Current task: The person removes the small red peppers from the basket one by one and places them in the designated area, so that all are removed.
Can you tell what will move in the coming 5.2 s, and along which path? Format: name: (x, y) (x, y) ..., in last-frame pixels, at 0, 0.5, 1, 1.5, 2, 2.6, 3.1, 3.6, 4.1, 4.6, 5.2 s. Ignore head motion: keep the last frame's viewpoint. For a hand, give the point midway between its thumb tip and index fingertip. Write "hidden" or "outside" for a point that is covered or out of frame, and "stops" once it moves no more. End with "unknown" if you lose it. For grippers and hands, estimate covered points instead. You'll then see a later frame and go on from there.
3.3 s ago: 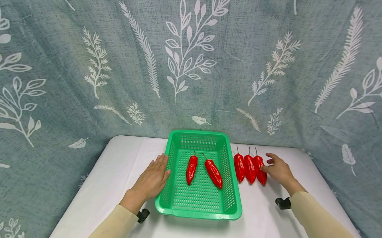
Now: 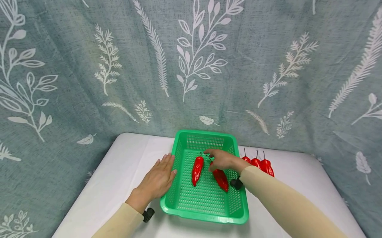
small red pepper: (220, 178) (213, 187) (214, 189) (205, 187) (204, 176) (206, 170) (212, 166) (219, 162) (226, 160) (234, 157) (244, 155)
right hand: (210, 160) (204, 168) (210, 180) (203, 178) (203, 168) (206, 162) (212, 157) (220, 152) (228, 150) (235, 146) (246, 144)

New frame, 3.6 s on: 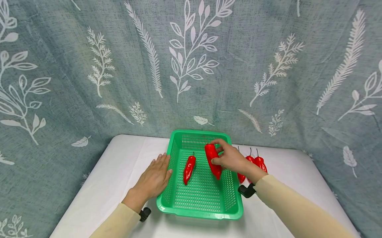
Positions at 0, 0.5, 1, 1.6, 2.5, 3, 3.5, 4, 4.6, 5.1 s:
small red pepper: (213, 161) (220, 158) (228, 155) (238, 153) (263, 155) (272, 161) (273, 166) (274, 170) stops
right hand: (214, 151) (222, 149) (229, 145) (239, 143) (263, 146) (272, 152) (274, 158) (275, 161) stops

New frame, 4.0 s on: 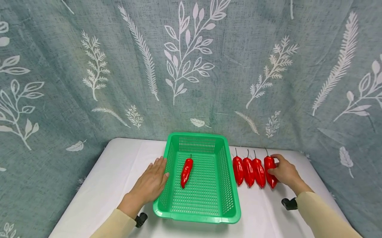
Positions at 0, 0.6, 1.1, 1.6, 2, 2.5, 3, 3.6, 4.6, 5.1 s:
right hand: (272, 162) (272, 164) (272, 165) (272, 165) (272, 165) (273, 165) (270, 161) (249, 150) (204, 151) (193, 158)

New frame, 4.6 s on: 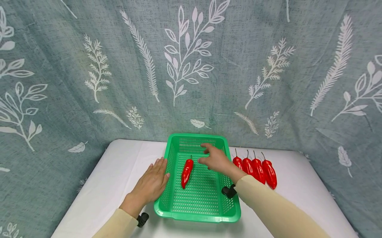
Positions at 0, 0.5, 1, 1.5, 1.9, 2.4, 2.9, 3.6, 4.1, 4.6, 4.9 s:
small red pepper: (187, 173) (187, 173) (186, 173) (182, 173) (181, 173) (184, 170) (188, 164) (195, 160) (202, 159) (210, 159) (215, 158)
right hand: (204, 151) (193, 158) (191, 161) (188, 162) (183, 163) (187, 161) (192, 155) (198, 150) (205, 149) (213, 149) (218, 148)

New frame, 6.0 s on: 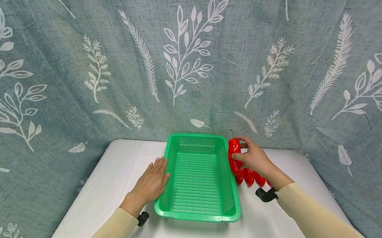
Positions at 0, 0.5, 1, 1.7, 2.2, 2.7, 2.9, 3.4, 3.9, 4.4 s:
small red pepper: (235, 156) (249, 156) (263, 158) (278, 163) (282, 168) (282, 171) (283, 172) (282, 173) (282, 174) hidden
right hand: (236, 145) (250, 145) (264, 148) (279, 153) (283, 158) (284, 161) (284, 162) stops

